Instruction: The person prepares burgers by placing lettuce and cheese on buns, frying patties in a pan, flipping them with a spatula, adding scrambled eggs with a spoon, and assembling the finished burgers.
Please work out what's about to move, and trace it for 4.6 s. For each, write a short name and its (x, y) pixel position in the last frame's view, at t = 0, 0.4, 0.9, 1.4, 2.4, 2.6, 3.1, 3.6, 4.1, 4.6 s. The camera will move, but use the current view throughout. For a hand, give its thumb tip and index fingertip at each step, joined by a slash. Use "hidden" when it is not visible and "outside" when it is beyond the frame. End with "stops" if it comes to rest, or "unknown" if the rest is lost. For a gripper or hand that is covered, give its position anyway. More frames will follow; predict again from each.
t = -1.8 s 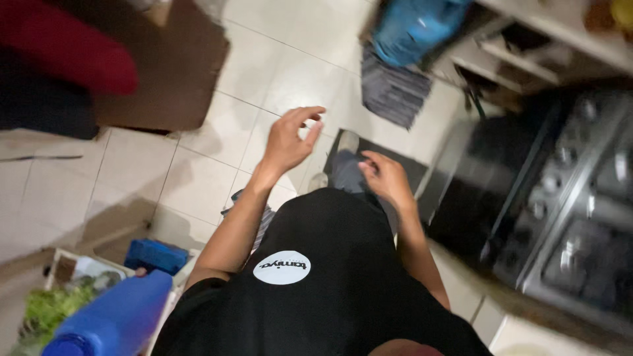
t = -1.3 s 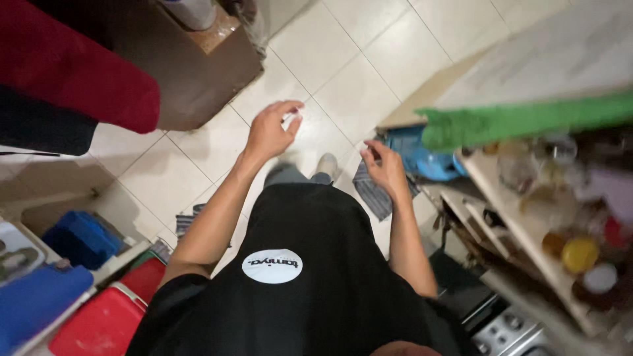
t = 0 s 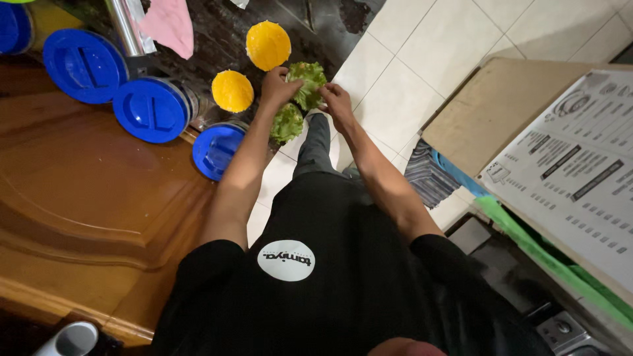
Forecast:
bun half topped with lettuce: (308, 84) (311, 84) (411, 141) (470, 278) outside outside outside outside outside outside
left hand: (301, 81)/(286, 70) (301, 82)/(290, 70) (396, 128)/(392, 108) (461, 257)/(462, 245) outside outside outside outside/(623, 355) outside (564, 303)/(569, 302)
right hand: (320, 88)/(320, 85) (320, 90)/(324, 87) (409, 142)/(412, 141) (459, 272)/(457, 269) outside outside outside outside outside (572, 347)/(575, 341)

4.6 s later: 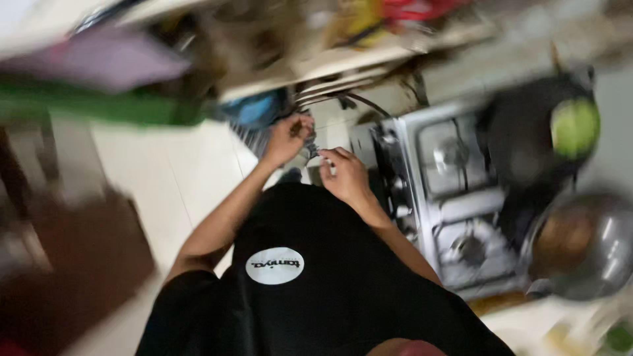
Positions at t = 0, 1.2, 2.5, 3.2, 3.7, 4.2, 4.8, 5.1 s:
bun half topped with lettuce: outside outside outside (143, 193) (356, 191) (517, 158) (535, 158) (548, 161)
left hand: (307, 129)/(311, 123) outside outside (174, 184)/(170, 166) (359, 178)/(367, 159) (496, 155)/(503, 143) (506, 156)/(514, 145) (521, 147)/(522, 137)
right hand: (324, 162)/(321, 153) outside outside (186, 188)/(197, 184) (365, 195)/(373, 193) (501, 170)/(502, 176) (507, 169)/(508, 178) (466, 192)/(470, 194)

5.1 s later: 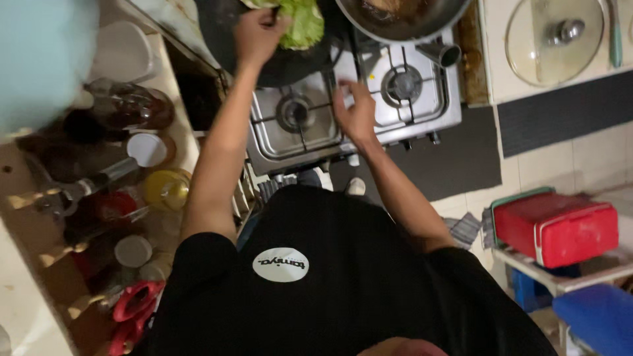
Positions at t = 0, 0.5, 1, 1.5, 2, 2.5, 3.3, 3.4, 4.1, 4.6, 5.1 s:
bun half topped with lettuce: (301, 23) (293, 12) (285, 1) stops
bun half topped with cheese: outside outside outside outside outside outside outside outside (353, 332) (297, 165) (255, 72)
bun half topped with cheese: outside outside outside outside outside outside outside outside (415, 337) (427, 243) (381, 137)
left hand: (287, 18)/(276, 14) (260, 126)/(259, 121) (320, 307)/(317, 301) outside outside outside outside outside (364, 326)/(330, 324) (307, 167)/(271, 150) unknown
right hand: (339, 93)/(342, 84) (363, 172)/(364, 164) (337, 268)/(331, 268) outside outside outside outside outside (403, 323)/(425, 299) (411, 242)/(452, 218) (367, 155)/(416, 117)

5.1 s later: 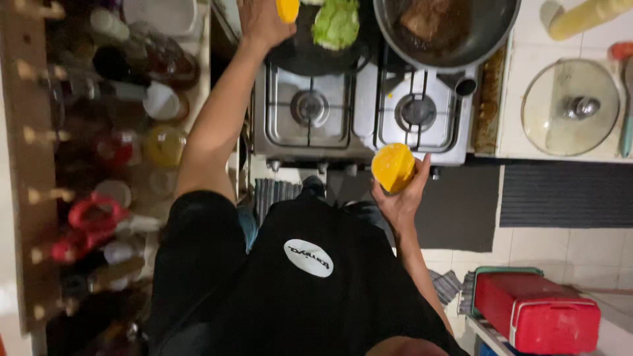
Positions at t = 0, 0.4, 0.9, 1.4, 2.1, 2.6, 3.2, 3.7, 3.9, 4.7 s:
bun half topped with cheese: (294, 76) (285, 7) (284, 1) (276, 10) stops
bun half topped with cheese: (393, 166) (387, 129) (345, 76) (292, 47) (302, 43) stops
spatula with teal handle: (627, 109) (627, 109) (627, 109) (627, 109) (627, 109) (627, 109) (627, 109) (627, 109) (627, 109) outside
right hand: (375, 180)/(430, 157) (372, 149)/(423, 111) (336, 102)/(373, 47) (289, 68)/(311, 15) (346, 138)/(351, 127) (437, 209)/(435, 202) (446, 203)/(444, 195) (450, 172)/(448, 164) (518, 153)/(519, 146) (629, 123)/outside

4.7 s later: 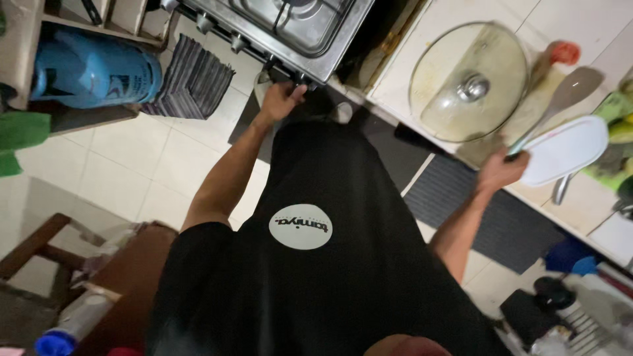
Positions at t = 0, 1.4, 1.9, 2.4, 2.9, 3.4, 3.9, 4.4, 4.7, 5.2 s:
spatula with teal handle: (550, 112) outside outside outside outside outside outside outside outside outside
left hand: (305, 88)/(299, 99) outside outside outside outside outside outside outside outside outside
right hand: (506, 146)/(513, 151) outside outside outside outside outside outside outside outside outside

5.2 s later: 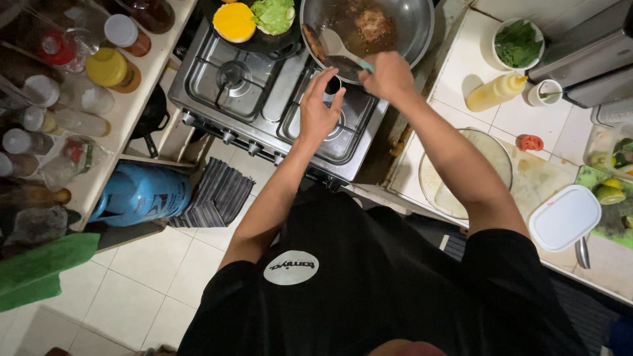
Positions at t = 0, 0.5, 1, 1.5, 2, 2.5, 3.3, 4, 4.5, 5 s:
spatula with teal handle: (346, 53) (360, 43) (355, 60) (359, 44) (344, 41) (340, 43) (277, 41) (277, 41) (273, 38) (271, 35)
browned meat patty: (314, 43) (326, 45) (323, 47) (321, 25) (313, 14) (302, 10) outside outside stops
left hand: (343, 90)/(335, 70) (342, 90)/(336, 70) (339, 91)/(333, 71) (337, 89)/(331, 67) (337, 89)/(330, 66) (305, 99)/(302, 76) (187, 22)/(184, 9) (197, 2)/outside (257, 10)/outside (264, 15)/outside
right hand: (364, 75)/(365, 63) (378, 67)/(380, 56) (379, 75)/(377, 67) (379, 65)/(377, 54) (355, 60)/(357, 51) (350, 66)/(353, 53) (287, 72)/(296, 59) (276, 65)/(285, 56) (272, 58)/(282, 49) (270, 58)/(278, 55)

